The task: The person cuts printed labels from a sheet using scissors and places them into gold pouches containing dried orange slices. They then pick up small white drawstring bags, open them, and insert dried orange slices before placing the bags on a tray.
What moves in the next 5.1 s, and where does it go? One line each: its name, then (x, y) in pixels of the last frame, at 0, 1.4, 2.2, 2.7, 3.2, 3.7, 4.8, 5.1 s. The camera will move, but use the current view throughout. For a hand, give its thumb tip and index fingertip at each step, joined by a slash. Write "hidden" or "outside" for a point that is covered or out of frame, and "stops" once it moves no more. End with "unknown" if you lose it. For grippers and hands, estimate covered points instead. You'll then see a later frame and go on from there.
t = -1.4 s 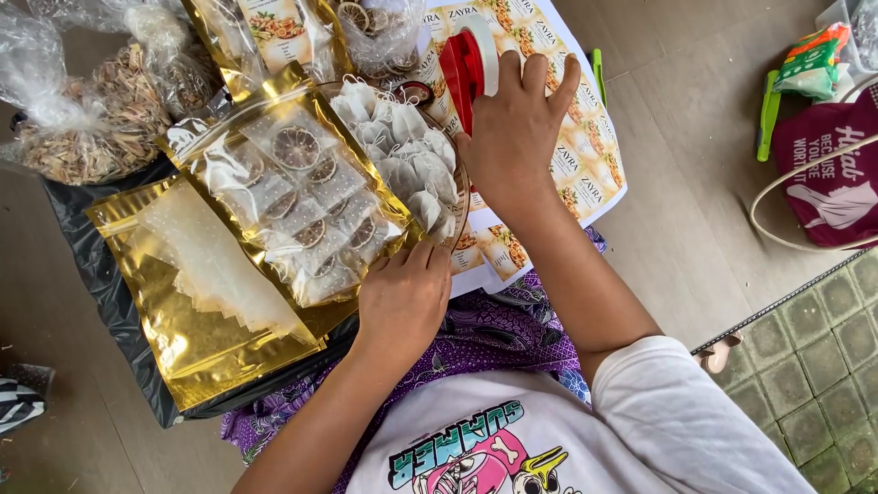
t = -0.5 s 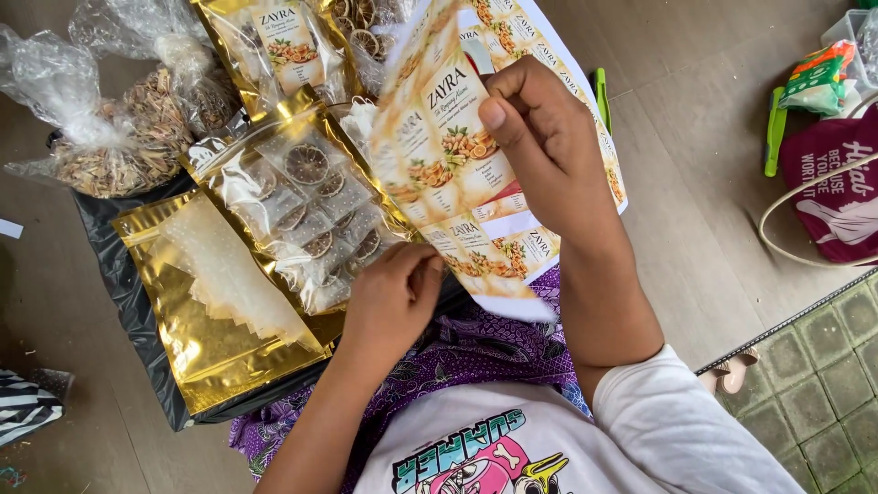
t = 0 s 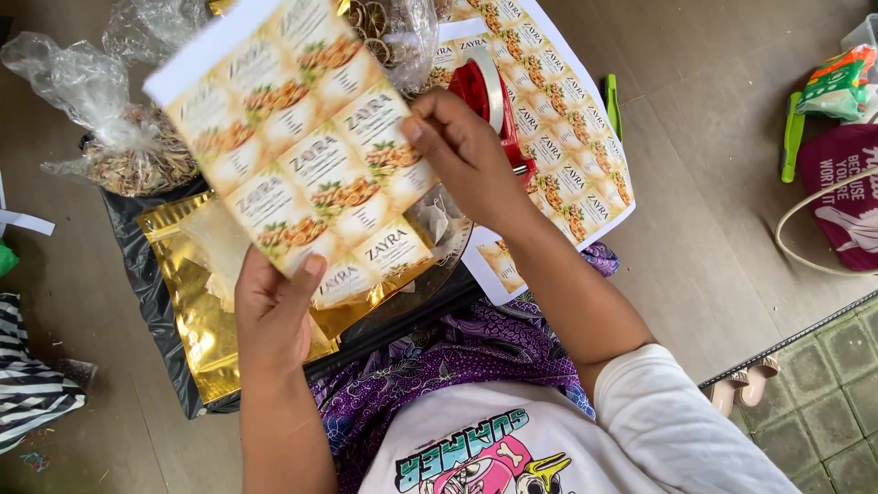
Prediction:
sheet of eight printed ZAYRA labels: (299, 154) (298, 214) (256, 190) (240, 202) (263, 229) (281, 223) (289, 187) (303, 193)
black-handled scissors: hidden (399, 104) (367, 84) (409, 173) (440, 147) (456, 134) (387, 294) (384, 295)
left hand: (317, 265)/(298, 215) (302, 264)/(267, 212) (270, 245)/(208, 204) (233, 244)/(207, 238) (300, 272)/(284, 252) (314, 269)/(290, 250) (316, 251)/(287, 234) (331, 257)/(288, 235)
right hand: (409, 125)/(407, 133) (434, 114)/(412, 92) (363, 148)/(382, 70) (373, 224)/(385, 168) (380, 194)/(388, 147) (390, 176)/(403, 129) (368, 354)/(382, 304) (365, 353)/(380, 307)

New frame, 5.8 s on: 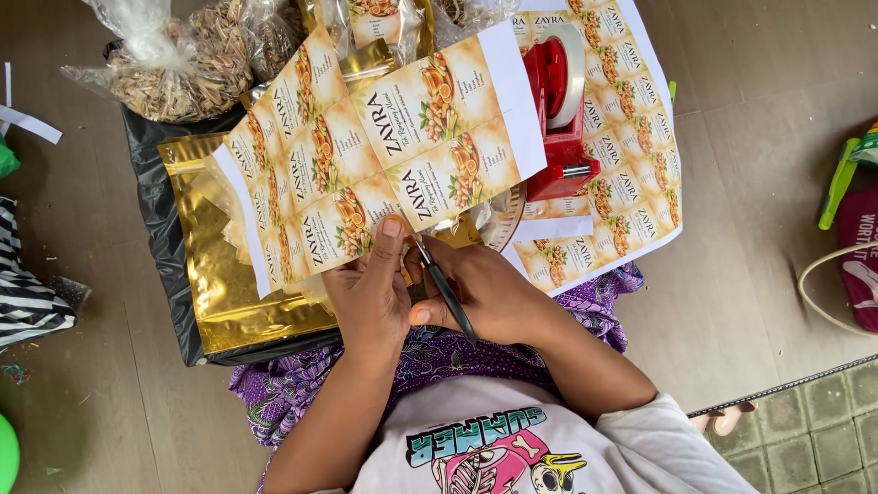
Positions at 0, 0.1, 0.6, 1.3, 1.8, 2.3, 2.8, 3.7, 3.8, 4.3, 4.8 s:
left hand: (389, 223)/(364, 201) (387, 223)/(360, 202) (387, 226)/(357, 201) (395, 243)/(353, 209) (389, 241)/(357, 209) (394, 242)/(359, 211) (393, 240)/(371, 218) (403, 247)/(374, 219) (404, 246)/(376, 221) (411, 251)/(379, 223) (418, 254)/(382, 223)
right hand: (411, 316)/(428, 285) (408, 314)/(429, 287) (408, 313)/(427, 288) (407, 303)/(422, 286) (407, 297)/(422, 285) (409, 293)/(424, 288) stops

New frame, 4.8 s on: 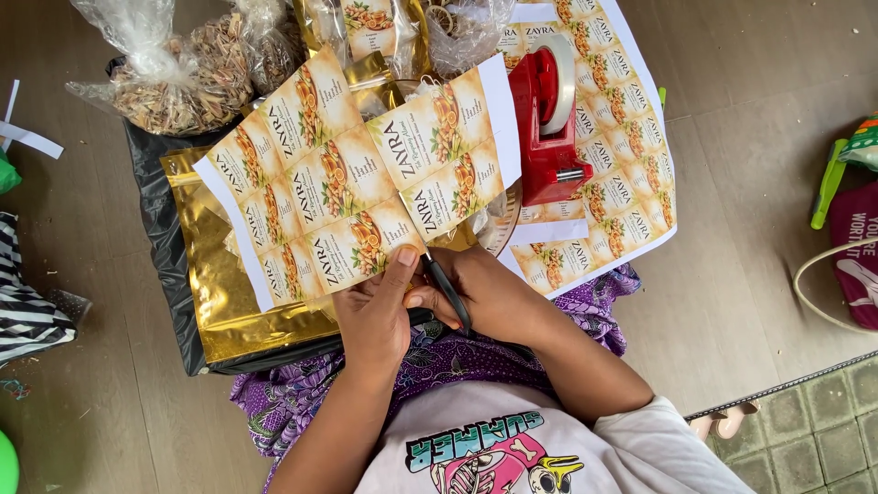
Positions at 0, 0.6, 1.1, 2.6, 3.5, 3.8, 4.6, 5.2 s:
sheet of eight printed ZAYRA labels: (355, 178) (369, 178) (362, 178) (390, 127) (345, 116) stops
black-handled scissors: (431, 265) (432, 264) (433, 264) (495, 188) (442, 272) (433, 266) stops
left hand: (415, 260)/(379, 230) (413, 258)/(381, 227) (408, 256)/(399, 224) (406, 255)/(399, 236) (384, 233)/(356, 199) (393, 241)/(368, 207) stops
right hand: (409, 297)/(426, 302) (414, 295)/(425, 297) (414, 298)/(429, 301) (456, 208)/(470, 192) (416, 324)/(434, 279) (416, 319)/(430, 270) (413, 316)/(428, 283) (415, 315)/(427, 289)

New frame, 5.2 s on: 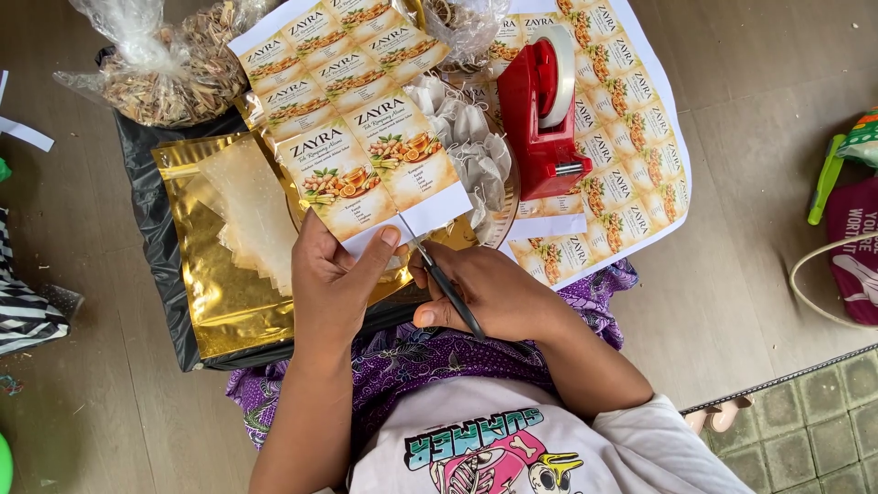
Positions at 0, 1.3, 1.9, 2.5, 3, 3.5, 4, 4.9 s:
sheet of eight printed ZAYRA labels: (346, 111) (330, 104) (329, 106) (331, 106) (334, 108) (335, 107) (338, 109) (343, 110)
black-handled scissors: (431, 262) (426, 254) (427, 252) (428, 250) stops
left hand: (390, 239)/(363, 198) (372, 223)/(287, 171) (378, 231)/(300, 179) (385, 228)/(300, 177) (386, 230)/(303, 178) (386, 228)/(289, 176) (393, 233)/(299, 177) (394, 236)/(299, 179)
right hand: (413, 312)/(425, 285) (404, 284)/(426, 281) (408, 284)/(429, 286) (408, 283)/(431, 288) stops

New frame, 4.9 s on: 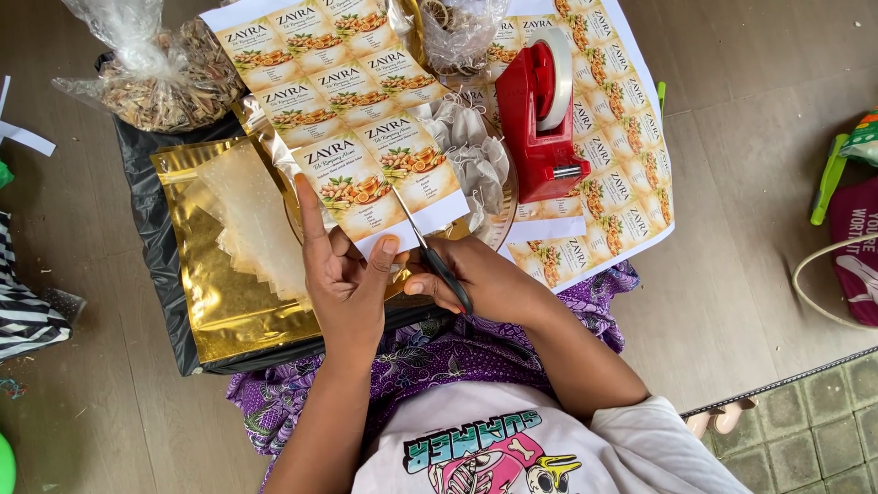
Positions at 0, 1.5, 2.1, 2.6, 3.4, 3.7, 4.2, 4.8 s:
sheet of eight printed ZAYRA labels: (340, 117) (351, 119) (356, 121) (358, 123) (362, 125) (364, 126) (376, 125) (379, 129)
left hand: (391, 240)/(297, 185) (399, 246)/(307, 188) (403, 249)/(312, 194) (408, 253)/(315, 196) (411, 255)/(320, 198) (412, 255)/(326, 197) (413, 257)/(330, 199) (389, 246)/(296, 192)
right hand: (407, 281)/(425, 292) (413, 278)/(435, 297) (411, 278)/(445, 308) stops

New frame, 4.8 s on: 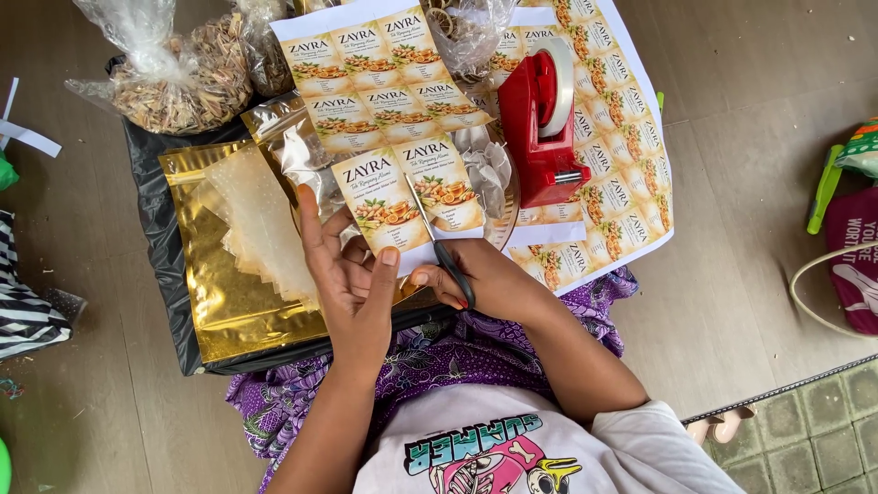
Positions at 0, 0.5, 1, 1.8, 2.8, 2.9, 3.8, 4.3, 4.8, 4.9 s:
sheet of eight printed ZAYRA labels: (386, 132) (385, 145) (377, 143) (346, 138) (396, 140) (391, 142) (391, 151) stops
left hand: (393, 246)/(303, 192) (395, 249)/(344, 192) (392, 255)/(341, 201) (371, 238)/(314, 191) (401, 248)/(351, 184) (406, 254)/(360, 191) (412, 264)/(366, 200) stops
right hand: (411, 271)/(451, 306) (416, 273)/(452, 303) (416, 276)/(453, 308) (433, 283)/(457, 312) (438, 275)/(455, 288) (437, 277)/(451, 286) (423, 272)/(444, 286) stops

